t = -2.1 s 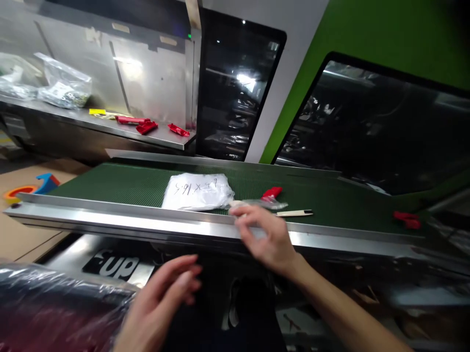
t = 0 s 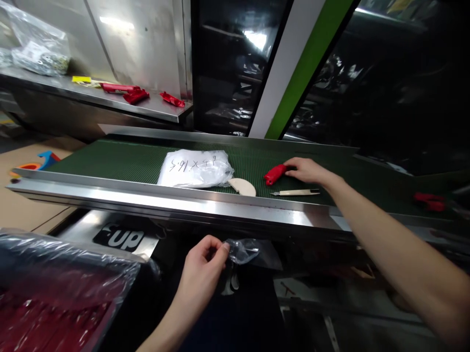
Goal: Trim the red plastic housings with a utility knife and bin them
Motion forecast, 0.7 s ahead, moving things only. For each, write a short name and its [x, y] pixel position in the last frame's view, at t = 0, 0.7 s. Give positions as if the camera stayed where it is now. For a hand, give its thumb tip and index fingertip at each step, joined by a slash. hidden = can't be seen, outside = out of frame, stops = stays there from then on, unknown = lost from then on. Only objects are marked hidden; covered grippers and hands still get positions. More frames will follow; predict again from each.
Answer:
small clear plastic bag: [248, 251] [234, 264]
left hand: [229, 242]/[224, 257] [233, 242]/[233, 254]

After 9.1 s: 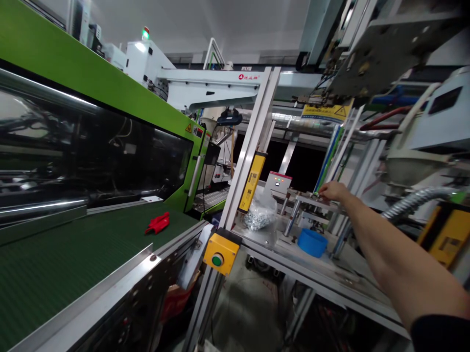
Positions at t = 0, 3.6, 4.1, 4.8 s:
red plastic housing: [160, 225] [160, 225] [155, 232] [121, 215]
red plastic housing: [156, 224] [156, 224] [151, 231] [112, 219]
right hand: [315, 191]/[318, 189] [223, 266]/[224, 264] [146, 240]/[151, 229] [99, 252]/[102, 242]

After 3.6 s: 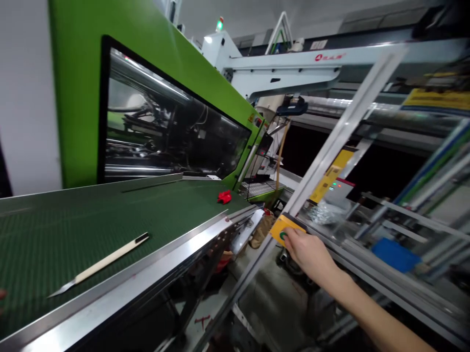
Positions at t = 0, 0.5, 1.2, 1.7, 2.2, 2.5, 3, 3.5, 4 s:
red plastic housing: [226, 198] [222, 199] [201, 181] [127, 224] hidden hidden hidden hidden hidden
red plastic housing: [222, 197] [220, 197] [198, 182] [80, 237] [89, 244] stops
cream-handled utility knife: [103, 264] [103, 264] [103, 264] [103, 264] [103, 264] [102, 279] [78, 326] hidden hidden
right hand: [287, 238]/[286, 237] [221, 202]/[223, 195] [193, 201]/[194, 195] [99, 256]/[99, 254] unknown

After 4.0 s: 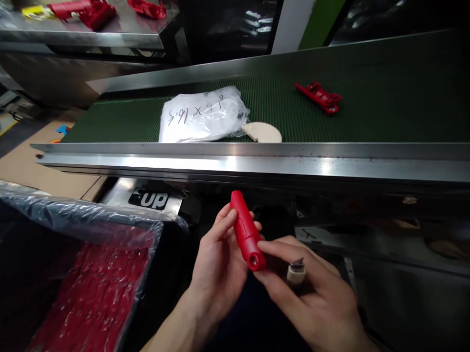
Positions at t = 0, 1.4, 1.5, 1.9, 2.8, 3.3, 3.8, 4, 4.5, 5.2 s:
red plastic housing: [247, 231] [279, 224] [271, 218] [250, 256] [257, 274] [256, 273] [251, 261] [249, 257] [244, 246] [249, 281]
cream-handled utility knife: [296, 274] [349, 231] [341, 239] [295, 222] [281, 223] [278, 230] [292, 265] [291, 275] [291, 282] [308, 230]
left hand: [237, 212]/[239, 206] [245, 225]/[242, 218] [245, 221]/[236, 208] [246, 226]/[246, 210] [255, 244]/[263, 227] [253, 241]/[262, 226] [252, 232]/[257, 216] [250, 229]/[255, 213] [242, 218]/[244, 203] [271, 254]/[259, 229]
right hand: [261, 272]/[256, 251] [328, 232]/[317, 215] [314, 243]/[307, 224] [305, 236]/[287, 207] [305, 240]/[281, 221] [303, 245]/[279, 229] [302, 280]/[268, 264] [296, 293]/[266, 277] [317, 296]/[282, 283] [305, 247]/[279, 227]

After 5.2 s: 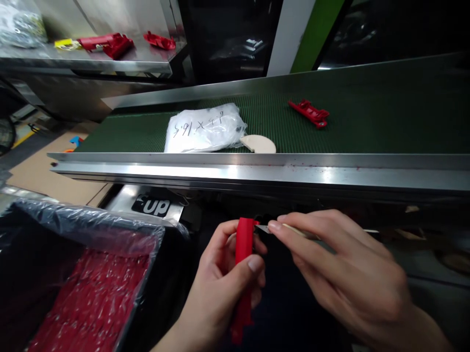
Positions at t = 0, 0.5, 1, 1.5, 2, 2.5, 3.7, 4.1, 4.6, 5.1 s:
red plastic housing: [243, 277] [245, 278] [243, 284] [242, 287] [240, 292] [238, 292] [242, 298] [243, 306] [274, 85] [270, 133]
red plastic housing: [309, 113] [309, 113] [309, 113] [309, 113] [309, 113] [309, 113] [309, 113] [309, 113] [309, 113] [322, 91]
cream-handled utility knife: [297, 232] [300, 232] [294, 232] [280, 236] [284, 228] [291, 237] [299, 239] [322, 217] [383, 138] [402, 122]
left hand: [263, 252]/[253, 231] [266, 255]/[256, 237] [262, 254]/[262, 239] [254, 252]/[264, 238] [246, 258]/[264, 247] [239, 248]/[258, 244] [245, 247]/[274, 272] [243, 256]/[269, 284] [288, 94]/[281, 77] [288, 92]/[279, 83]
right hand: [294, 247]/[270, 227] [298, 249]/[273, 230] [305, 249]/[280, 233] [295, 252]/[271, 237] [299, 243]/[277, 228] [289, 249]/[268, 238] [295, 253]/[273, 241] [317, 232]/[321, 215] [360, 132]/[362, 118] [337, 101]/[332, 104]

